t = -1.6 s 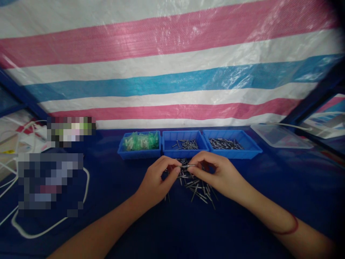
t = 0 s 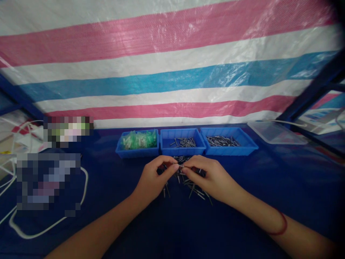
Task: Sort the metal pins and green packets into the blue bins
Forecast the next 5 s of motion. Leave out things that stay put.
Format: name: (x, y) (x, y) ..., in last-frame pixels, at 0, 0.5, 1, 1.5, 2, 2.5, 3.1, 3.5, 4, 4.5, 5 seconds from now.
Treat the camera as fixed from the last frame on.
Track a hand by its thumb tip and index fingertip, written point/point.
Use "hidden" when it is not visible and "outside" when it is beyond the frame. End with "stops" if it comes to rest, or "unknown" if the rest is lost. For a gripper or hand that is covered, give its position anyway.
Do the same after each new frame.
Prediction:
metal pin: (181, 166) (186, 162) hidden hidden hidden hidden hidden hidden hidden hidden hidden
metal pin: hidden hidden hidden (171, 177) (191, 158) (185, 159) (191, 148) hidden hidden hidden hidden
metal pin: hidden hidden hidden hidden hidden (194, 204) (194, 204) (192, 205) (182, 175) (183, 168) (183, 161)
left hand: (177, 167)/(177, 165) (180, 170)/(179, 165) (171, 193)/(154, 192) (168, 181)/(166, 188) (192, 162)/(190, 164) (188, 164)/(187, 164) (187, 167)/(187, 154) (184, 199)/(191, 202) (184, 181)/(184, 182) (183, 167)/(182, 165) (179, 161)/(179, 162)
right hand: (185, 171)/(182, 174) (195, 159)/(196, 166) (202, 153)/(205, 155) (185, 176)/(186, 177) (193, 158)/(191, 161) (188, 160)/(186, 160) (203, 150)/(201, 155) (217, 138)/(216, 132) (185, 177)/(184, 178) (183, 174)/(181, 174) (187, 168)/(185, 167)

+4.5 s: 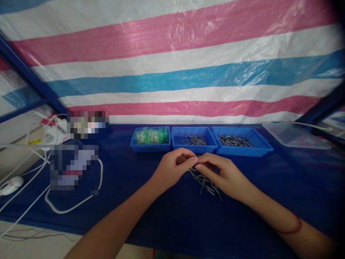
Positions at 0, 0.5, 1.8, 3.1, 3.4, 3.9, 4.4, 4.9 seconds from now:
metal pin: hidden hidden (200, 163) (222, 138) hidden hidden hidden hidden
left hand: (197, 161)/(196, 160) (194, 156)/(193, 157) (198, 167)/(197, 168) (200, 171)/(200, 164) (193, 172)/(193, 167) (193, 167)/(192, 167) (196, 162)/(197, 156) (198, 161)/(198, 158)
right hand: (197, 167)/(194, 168) (201, 162)/(198, 161) (206, 162)/(204, 166) (226, 143)/(225, 144) (230, 139)/(232, 131) (204, 162)/(200, 158) (200, 166)/(196, 167) (203, 164)/(199, 167)

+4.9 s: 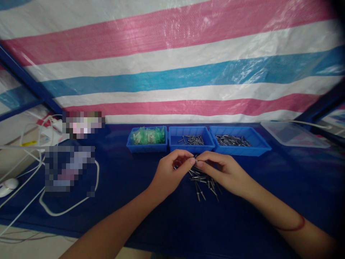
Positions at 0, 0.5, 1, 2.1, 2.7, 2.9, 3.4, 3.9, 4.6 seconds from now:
metal pin: hidden hidden hidden (196, 161) (192, 159) (205, 143) hidden hidden hidden
metal pin: hidden hidden hidden hidden hidden hidden hidden (204, 184) (194, 160)
left hand: (193, 163)/(193, 159) (196, 164)/(195, 165) (198, 182)/(201, 175) (196, 165)/(194, 166) (193, 162)/(192, 162) (195, 170)/(196, 166) (207, 207)/(207, 195) (203, 184)/(200, 182) (193, 163)/(192, 160)
right hand: (198, 165)/(194, 169) (201, 162)/(203, 164) (239, 132)/(240, 133) (200, 160)/(202, 164) (198, 164)/(196, 166) (213, 150)/(210, 152) (227, 141)/(228, 135) (212, 156)/(207, 156) (197, 164)/(194, 164)

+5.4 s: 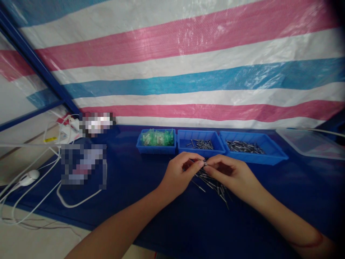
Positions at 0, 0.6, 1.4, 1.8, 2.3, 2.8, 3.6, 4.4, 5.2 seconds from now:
metal pin: (205, 163) (237, 142) hidden hidden hidden hidden hidden hidden hidden
metal pin: hidden hidden (209, 185) (209, 182) (205, 165) (203, 166) (208, 163) hidden hidden
left hand: (202, 164)/(203, 161) (214, 193)/(210, 175) (207, 186)/(205, 183) (207, 180)/(203, 179) (202, 166)/(204, 166) (202, 165)/(202, 164) (204, 166)/(206, 162) (199, 174)/(198, 173) (201, 164)/(204, 166)
right hand: (205, 168)/(205, 168) (241, 143)/(240, 144) (224, 154)/(220, 150) (221, 158)/(217, 157) (209, 167)/(205, 168) (205, 170)/(201, 172) (213, 163)/(213, 166) (235, 144)/(240, 131) (206, 169)/(201, 169)

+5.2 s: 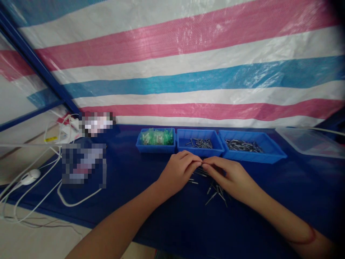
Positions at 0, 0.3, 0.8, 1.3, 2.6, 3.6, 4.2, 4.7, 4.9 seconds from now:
metal pin: hidden hidden hidden hidden hidden (208, 161) (207, 164) (231, 133) hidden
left hand: (199, 163)/(203, 164) (200, 162)/(200, 161) (205, 167)/(206, 167) (205, 166)/(202, 166) (212, 188)/(213, 189) (206, 169)/(209, 162) (207, 170)/(203, 168) (208, 178)/(203, 166) (203, 177)/(202, 173)
right hand: (205, 167)/(200, 168) (205, 166)/(203, 169) (207, 164)/(206, 163) (208, 165)/(204, 164) (230, 148)/(229, 149) (212, 162)/(210, 163) (213, 166)/(210, 167) (242, 144)/(240, 145) (252, 140)/(253, 142)

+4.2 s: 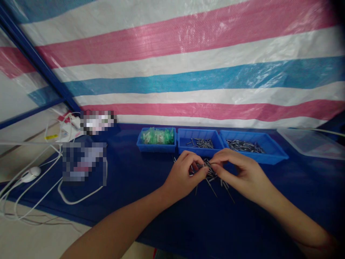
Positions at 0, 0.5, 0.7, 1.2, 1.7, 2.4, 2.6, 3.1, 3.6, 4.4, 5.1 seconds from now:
metal pin: (209, 164) (233, 133) hidden hidden hidden hidden hidden hidden hidden hidden hidden
left hand: (208, 170)/(204, 168) (209, 178)/(204, 166) (204, 177)/(203, 173) (202, 175)/(201, 171) (205, 171)/(206, 170) (204, 165)/(201, 163) (204, 165)/(202, 164) (203, 164)/(201, 163) (206, 179)/(204, 170) (201, 166)/(201, 167) (208, 171)/(210, 169)
right hand: (214, 166)/(212, 167) (244, 144)/(242, 145) (254, 140)/(255, 142) (225, 152)/(226, 151) (208, 168)/(205, 167) (202, 171)/(198, 171) (203, 170)/(200, 171) (213, 163)/(212, 164) (253, 137)/(255, 139) (211, 167)/(209, 169) (208, 165)/(208, 164)

